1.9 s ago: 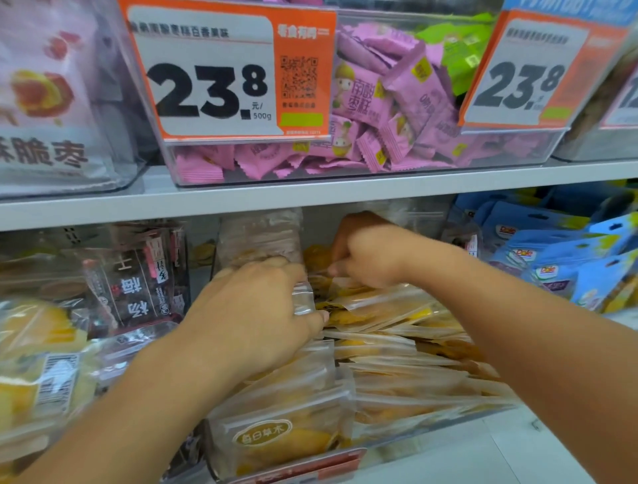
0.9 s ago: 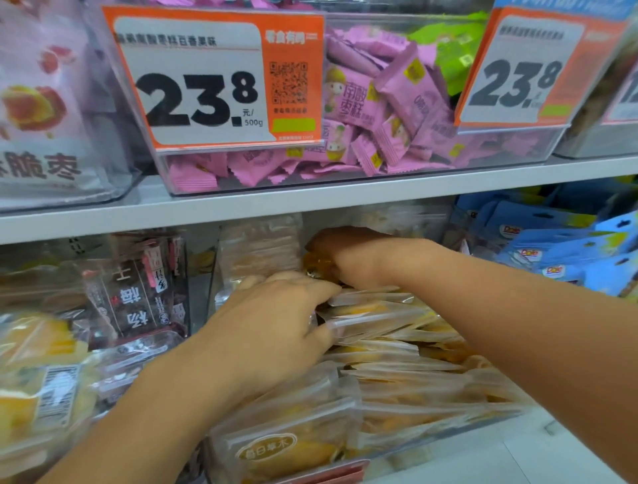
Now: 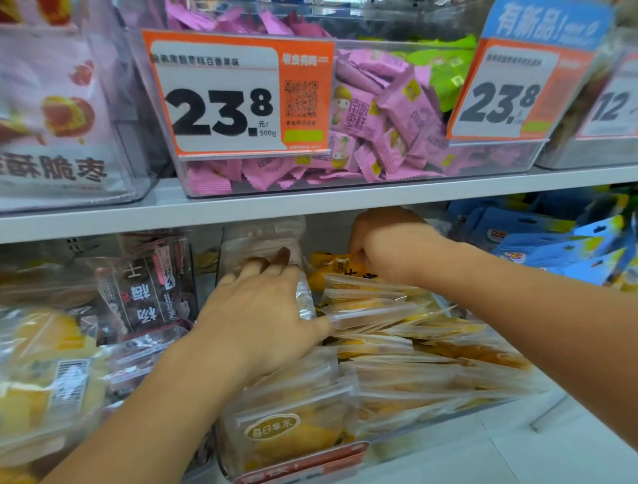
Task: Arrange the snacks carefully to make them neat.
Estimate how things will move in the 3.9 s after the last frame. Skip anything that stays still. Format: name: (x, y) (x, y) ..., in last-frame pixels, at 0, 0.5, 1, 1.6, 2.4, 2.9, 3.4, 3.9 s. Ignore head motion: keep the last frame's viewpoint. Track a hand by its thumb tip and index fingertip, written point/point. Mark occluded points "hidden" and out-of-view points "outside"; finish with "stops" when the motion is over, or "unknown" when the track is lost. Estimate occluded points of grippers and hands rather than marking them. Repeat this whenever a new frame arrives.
clear dried mango packet with yellow label: (334, 267) (356, 268) (364, 283) (371, 275) (356, 275) (343, 282) (350, 269) (349, 258)
left hand: (344, 312)/(308, 260) (342, 316)/(316, 231) (348, 310)/(352, 292) (353, 307)/(344, 313) (353, 305)/(359, 265) (354, 312)/(362, 277) (352, 305)/(340, 271) (350, 305)/(339, 244)
right hand: (364, 250)/(360, 255) (405, 271)/(394, 261) (389, 302)/(368, 266) (393, 265)/(376, 252) (376, 260)/(377, 263) (354, 262)/(334, 258) (370, 265)/(391, 257) (377, 263)/(382, 241)

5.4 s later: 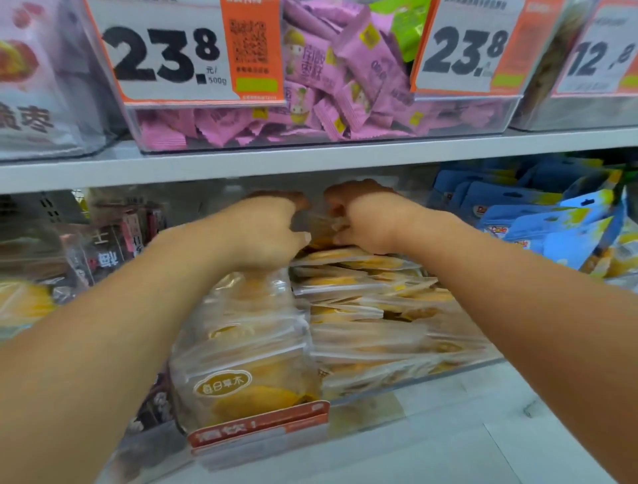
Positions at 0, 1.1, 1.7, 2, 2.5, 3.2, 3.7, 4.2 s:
clear dried mango packet: (329, 256) (302, 230) (313, 234) (312, 235) (320, 237) (313, 235) (308, 236) (304, 236)
left hand: (314, 224)/(310, 201) (315, 237)/(288, 213) (321, 198)/(308, 218) (312, 237)/(313, 226) (317, 242)/(318, 218) (303, 219)/(300, 222) (318, 224)/(311, 215) (299, 218)/(301, 215)
right hand: (334, 237)/(330, 212) (302, 226)/(306, 210) (326, 222)/(335, 230) (306, 223)/(317, 229) (331, 227)/(326, 232) (379, 239)/(379, 245) (311, 231)/(299, 231) (328, 271)/(326, 252)

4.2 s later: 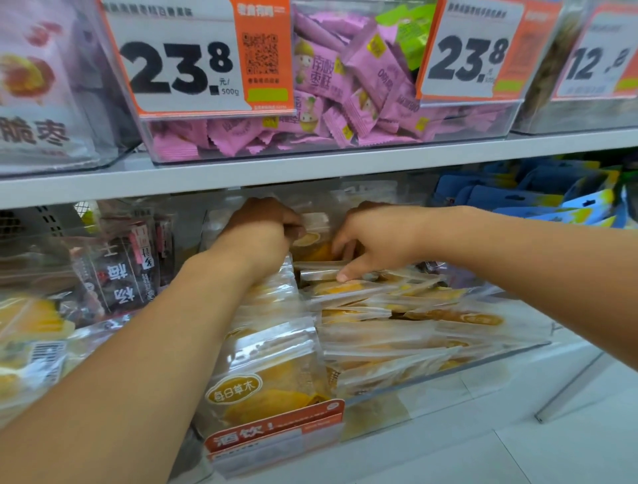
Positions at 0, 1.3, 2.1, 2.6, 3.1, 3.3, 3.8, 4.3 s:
clear dried mango packet with black lettering: (324, 271) (343, 276) (339, 261) (325, 261) (335, 263) (318, 275) hidden hidden
clear dried mango packet with white sticker: hidden hidden hidden (375, 286) (375, 286) (354, 269) (339, 271) (322, 261)
clear dried mango packet with oval logo: hidden hidden hidden hidden hidden hidden (351, 310) (365, 279)
left hand: (305, 226)/(306, 223) (339, 223)/(320, 241) (312, 238)/(307, 226) (299, 232)/(323, 222) (336, 239)/(317, 226) (342, 227)/(319, 231) (334, 236)/(321, 234) (337, 230)/(324, 231)
right hand: (336, 278)/(332, 259) (366, 291)/(356, 281) (358, 255)/(392, 243) (340, 228)/(355, 236) (371, 258)/(389, 240) (375, 263)/(389, 271) (347, 285)/(360, 249) (383, 232)/(370, 235)

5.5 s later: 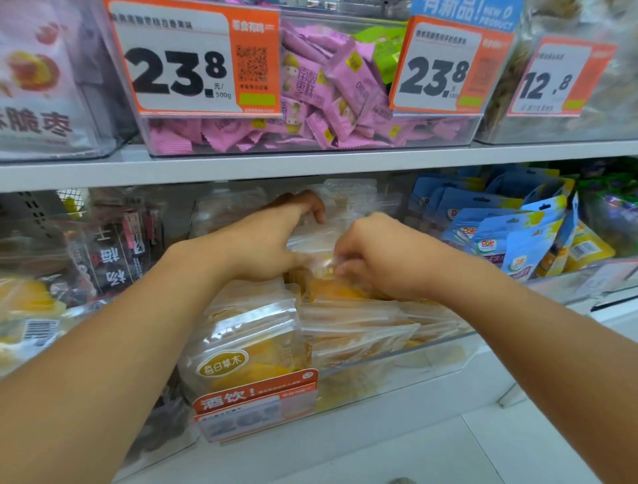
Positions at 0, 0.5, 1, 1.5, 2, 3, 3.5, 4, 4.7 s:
dark dried bayberry packet: hidden hidden hidden hidden (403, 254) (399, 251) (397, 249) (371, 256) (429, 216)
dark dried bayberry packet: hidden hidden hidden hidden hidden hidden hidden (394, 269) (448, 184)
left hand: (317, 259)/(321, 226) (316, 264)/(299, 254) (312, 261)/(294, 262) (321, 260)/(300, 261) (339, 242)/(324, 208) (318, 237)/(306, 225) (431, 260)/(403, 222) (385, 251)/(369, 236) (421, 279)/(394, 185)
right hand: (336, 269)/(355, 277) (331, 251)/(362, 240) (332, 268)/(356, 283) (344, 305)/(330, 263) (383, 211)/(379, 219) (321, 208)/(318, 237) (419, 271)/(406, 238) (371, 263)/(371, 259) (497, 219)/(467, 184)

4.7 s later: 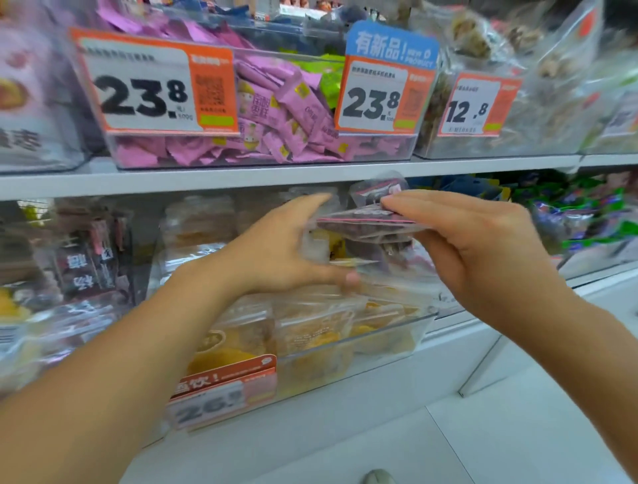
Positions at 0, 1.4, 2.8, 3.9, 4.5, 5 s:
dark dried bayberry packet: (369, 222) outside (48, 237) (75, 311) (82, 315) (82, 315)
dark dried bayberry packet: (384, 195) (33, 272) (46, 295) (45, 238) hidden hidden
left hand: (363, 275)/(346, 194) outside (72, 328)/(69, 264) (4, 217)/(21, 211) (372, 296)/(353, 255) (358, 292)/(326, 280)
right hand: (423, 223)/(398, 195) (44, 236)/(25, 237) (59, 267)/(48, 244) (64, 309)/(102, 273) (365, 302)/(351, 273) (340, 255)/(348, 246)

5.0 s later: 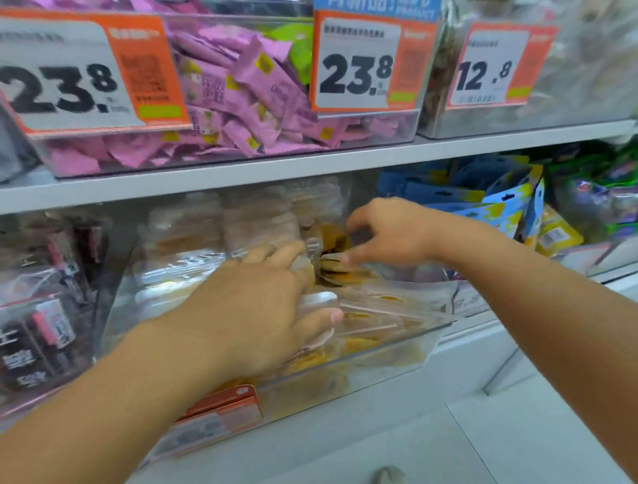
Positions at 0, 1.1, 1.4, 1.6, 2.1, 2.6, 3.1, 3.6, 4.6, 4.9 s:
clear dried mango packet: (344, 271) (344, 271) (344, 271) (344, 271) (347, 264) (335, 242) (325, 237) (328, 248) (332, 234) (330, 230)
clear dried mango packet: hidden hidden hidden hidden hidden (342, 271) (342, 271) (342, 271) (334, 283) (332, 273)
left hand: (347, 308)/(317, 288) (314, 241)/(286, 249) (322, 246)/(329, 217) (321, 245)/(322, 225) (312, 247)/(320, 227) (343, 236)/(336, 235) (357, 271)/(345, 216) (324, 310)/(334, 232) (334, 309)/(335, 226) (329, 309)/(338, 239)
right hand: (335, 257)/(347, 245) (339, 222)/(339, 211) (328, 209)/(334, 193) (320, 238)/(347, 234) (357, 266)/(330, 255) (328, 219)/(317, 217) (344, 304)/(323, 268) (334, 237)/(342, 234) (322, 304)/(334, 301) (329, 273)/(331, 277)

